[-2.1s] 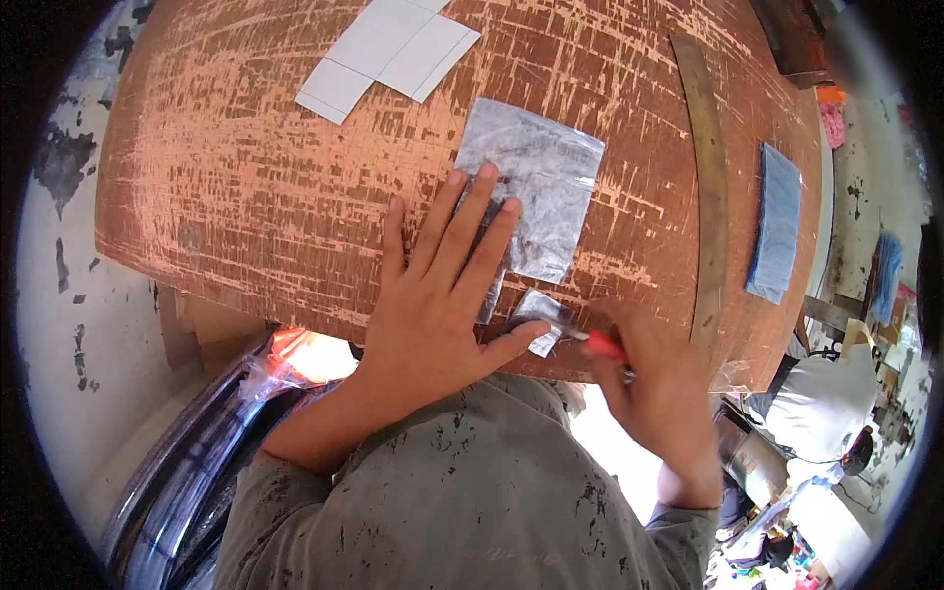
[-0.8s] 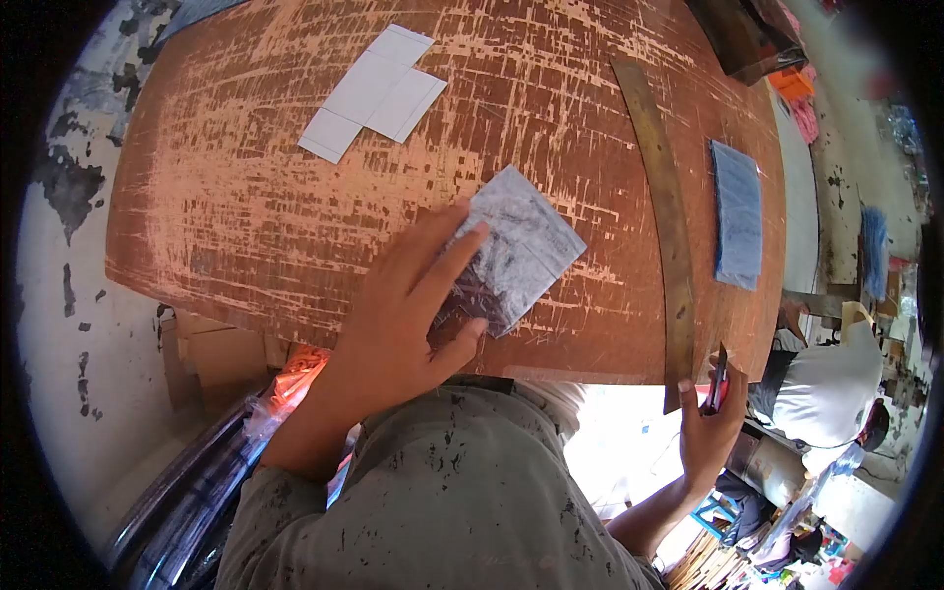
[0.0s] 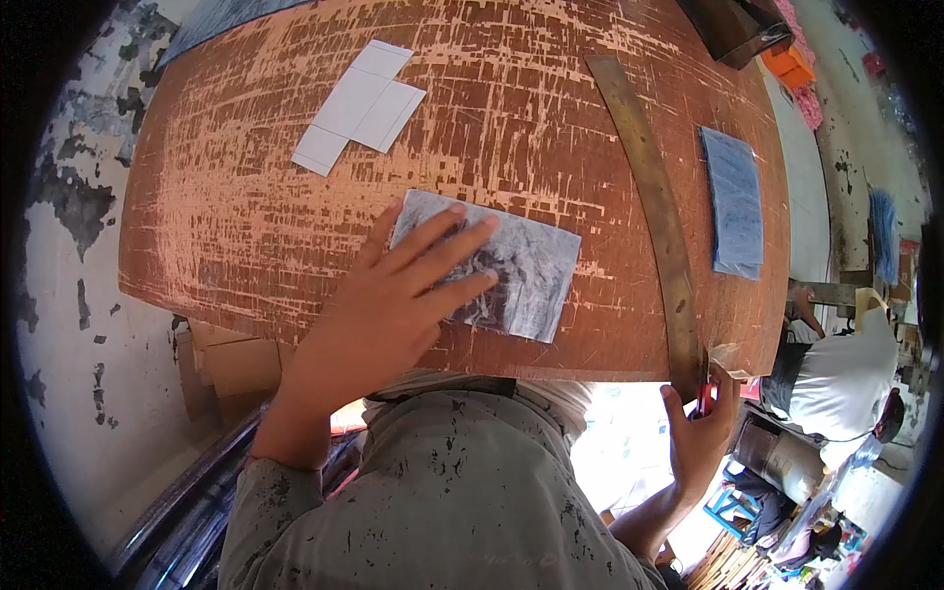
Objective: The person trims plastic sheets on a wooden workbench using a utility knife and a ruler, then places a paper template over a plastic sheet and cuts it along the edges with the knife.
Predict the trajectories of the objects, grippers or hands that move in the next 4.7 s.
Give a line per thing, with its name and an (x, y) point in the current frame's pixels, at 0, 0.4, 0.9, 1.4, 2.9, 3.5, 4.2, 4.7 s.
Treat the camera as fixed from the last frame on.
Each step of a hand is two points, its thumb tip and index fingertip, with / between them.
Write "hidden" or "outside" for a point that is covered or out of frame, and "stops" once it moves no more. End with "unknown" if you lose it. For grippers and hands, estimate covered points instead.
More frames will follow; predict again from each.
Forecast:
translucent plastic sheet: (487, 265) (492, 256) (512, 229) (508, 226) (513, 216) stops
red utility knife: (706, 392) (702, 401) (668, 430) (624, 430) (612, 425) stops
long brown metal ruler: (662, 221) (661, 227) (640, 262) (526, 248) (494, 264) stops
left hand: (435, 326)/(482, 271) (471, 298)/(492, 251) (490, 289)/(489, 219) (508, 309)/(481, 209) (515, 331)/(489, 221) stops
right hand: (662, 390)/(709, 365) (659, 401)/(705, 371) (620, 447)/(630, 420) (580, 457)/(588, 426) (576, 462)/(586, 437) stops

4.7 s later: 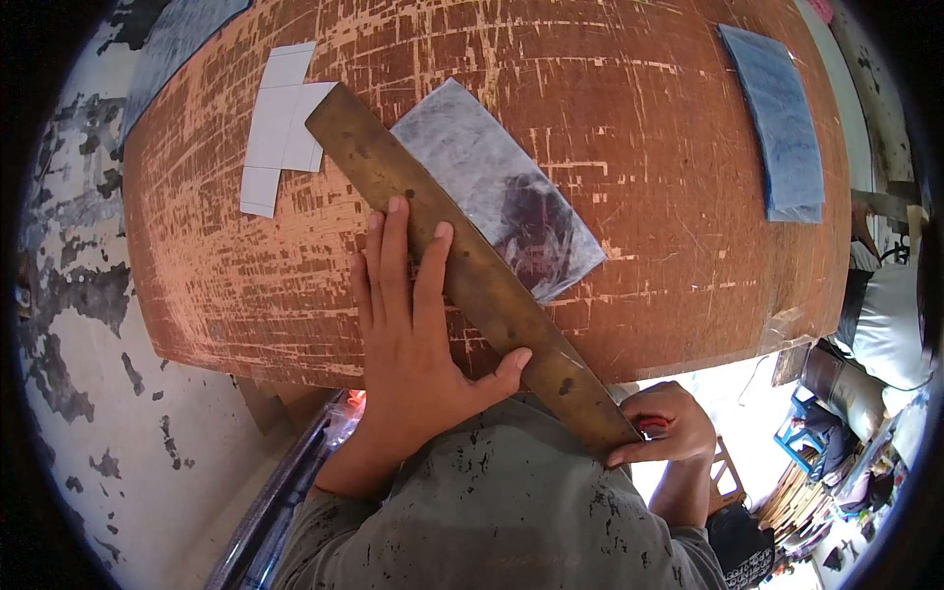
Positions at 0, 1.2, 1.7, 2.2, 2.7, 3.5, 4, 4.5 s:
red utility knife: (651, 422) (569, 324) (558, 321) (571, 338) (610, 357) (558, 320) (597, 362) (638, 422)
long brown metal ruler: (470, 270) (457, 245) (452, 240) (455, 244) (459, 251) (454, 248) (463, 259) (469, 279)
right hand: (609, 466)/(621, 430) (563, 355)/(575, 311) (563, 353)/(568, 315) (580, 382)/(590, 359) (600, 393)/(619, 372) (564, 356)/(574, 332) (593, 393)/(618, 382) (585, 431)/(611, 432)

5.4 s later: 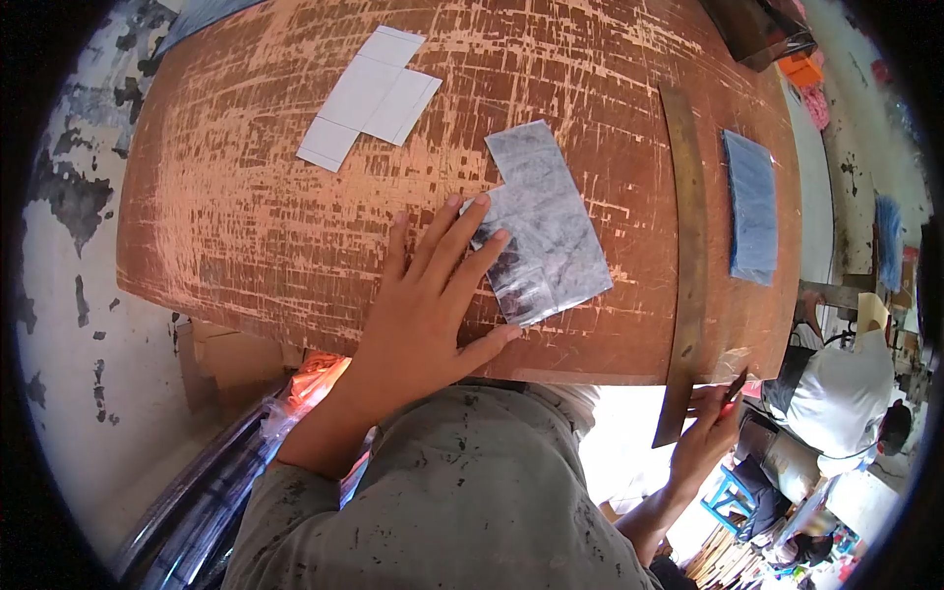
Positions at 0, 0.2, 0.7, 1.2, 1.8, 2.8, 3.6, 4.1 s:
red utility knife: (729, 401) (744, 418) (576, 328) (570, 325) (572, 323) (572, 323) (575, 337) (586, 360)
left hand: (510, 329)/(501, 237) (516, 329)/(502, 233) (527, 311)/(529, 220) (524, 314)/(528, 219) (524, 311)/(534, 222) (529, 312)/(538, 227) (520, 316)/(538, 228) (522, 318)/(539, 228)
right hand: (721, 387)/(706, 389) (752, 394)/(734, 398) (565, 333)/(581, 334) (557, 334)/(575, 335) (560, 330)/(575, 325) (558, 328)/(575, 328) (565, 348)/(579, 338) (579, 369)/(594, 370)

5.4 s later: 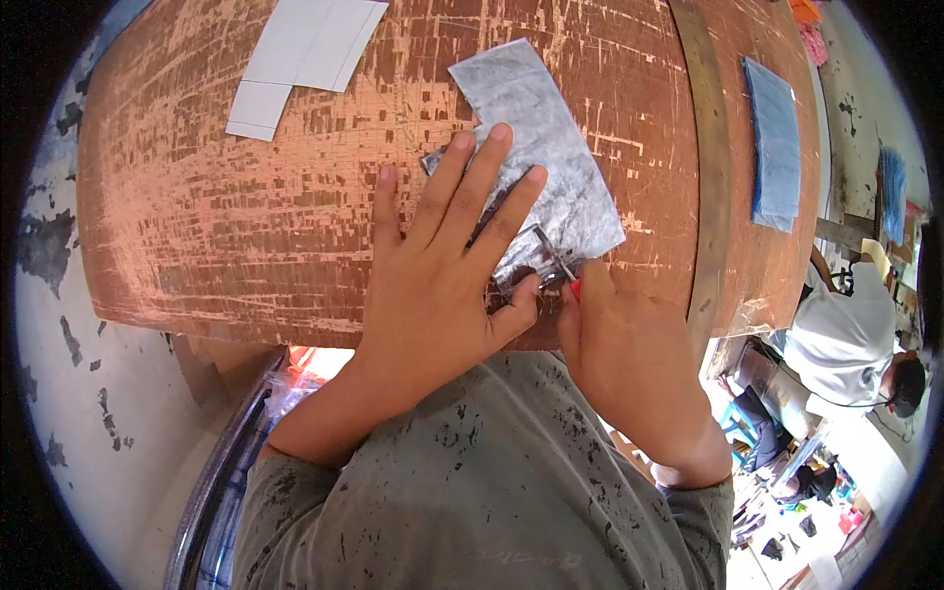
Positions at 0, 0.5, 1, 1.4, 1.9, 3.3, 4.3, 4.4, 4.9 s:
translucent plastic sheet: (534, 165) (545, 178) (552, 186) (550, 180) (547, 175) (553, 177) (518, 202) (518, 203) (529, 215)
red utility knife: (574, 289) (586, 310) (590, 331) (605, 321) (584, 299) (590, 321) (628, 345) (635, 348) (649, 314)
left hand: (521, 279)/(532, 174) (525, 291)/(547, 185) (521, 290)/(551, 189) (519, 287)/(550, 186) (521, 291)/(544, 188) (523, 291)/(545, 184) (515, 287)/(502, 195) (517, 290)/(507, 194) (499, 296)/(398, 196)
right hand: (565, 304)/(586, 304) (575, 323)/(594, 313) (579, 341)/(600, 346) (596, 326)/(612, 330) (570, 305)/(592, 308) (578, 326)/(601, 328) (568, 353)/(601, 306) (568, 355)/(604, 298) (585, 315)/(628, 297)

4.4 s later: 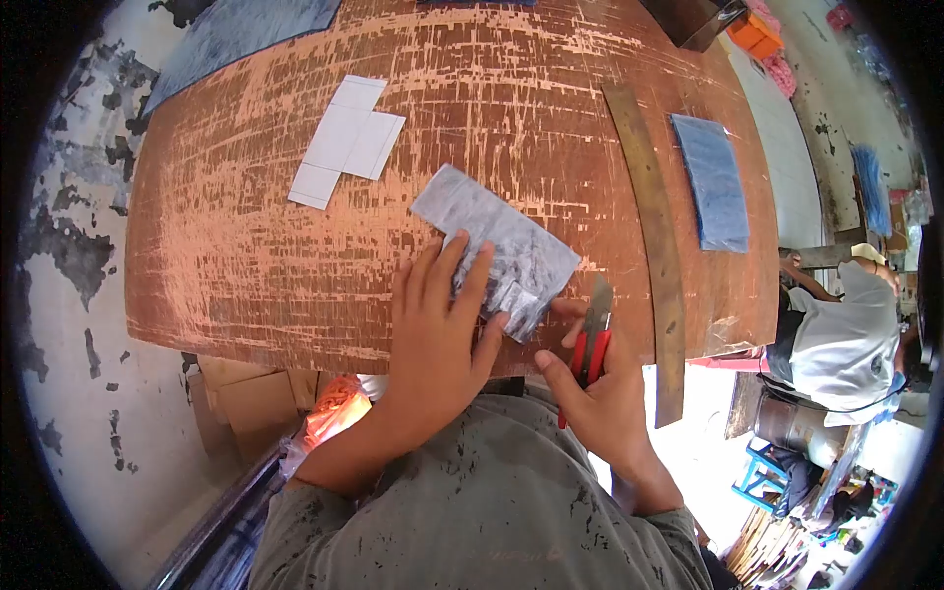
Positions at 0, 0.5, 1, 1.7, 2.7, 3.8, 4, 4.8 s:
translucent plastic sheet: (493, 251) (499, 256) (491, 266) (456, 252) (469, 252) (292, 195) (495, 251) (479, 389)
red utility knife: (590, 347) (602, 324) (608, 358) (691, 321) (646, 312) (595, 273) stops
small plastic offcut: hidden hidden (563, 324) (624, 319) hidden hidden hidden hidden
left hand: (498, 316)/(484, 244) (480, 307)/(414, 240) (488, 313)/(487, 292) (447, 299)/(440, 263) (416, 282)/(436, 274) (253, 267)/(284, 194) (422, 286)/(471, 266) (351, 371)/(358, 347)
right hand: (540, 361)/(564, 316) (554, 334)/(586, 317) (561, 352)/(587, 322) (648, 301)/(672, 281) (620, 323)/(627, 296) (509, 409)/(488, 348) (429, 474)/(391, 426) (549, 432)/(566, 385)

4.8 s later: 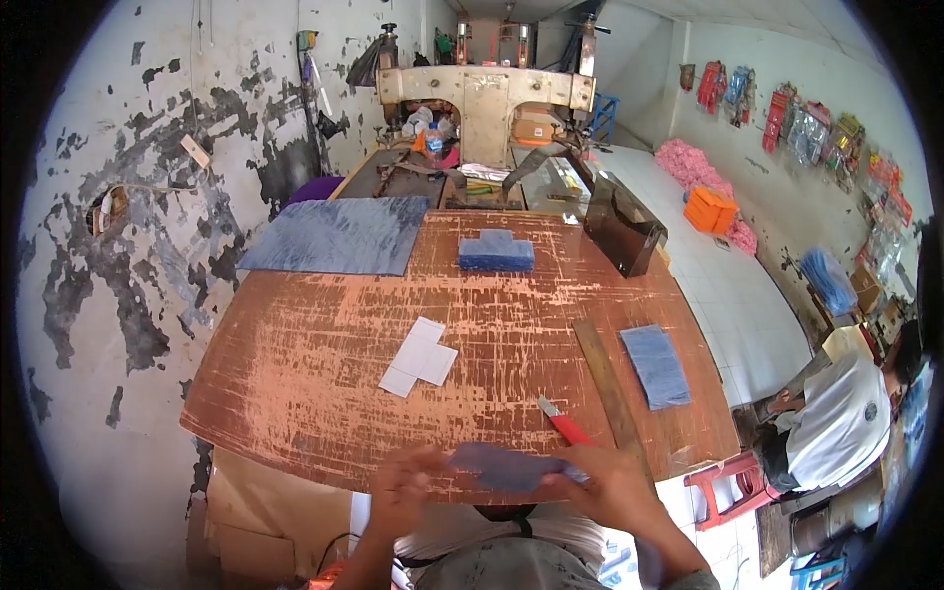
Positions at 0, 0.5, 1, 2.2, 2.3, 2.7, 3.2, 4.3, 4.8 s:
translucent plastic sheet: (509, 468) (601, 449) (534, 320) (487, 229) (486, 232) (491, 242) stops
left hand: (430, 472)/(436, 461) (301, 419)/(297, 412) (307, 420)/(300, 411) (304, 418)/(299, 412) (303, 421)/(299, 413) (307, 419)/(303, 412) (304, 418)/(301, 413) (302, 419)/(299, 412) (297, 417)/(295, 411)
right hand: (548, 490)/(553, 461) (635, 441)/(630, 426) (573, 334)/(573, 323) (510, 243)/(507, 219) (508, 246)/(502, 222) (518, 258)/(515, 237) (513, 258)/(510, 239) (583, 293)/(582, 272) (743, 400)/(752, 389)

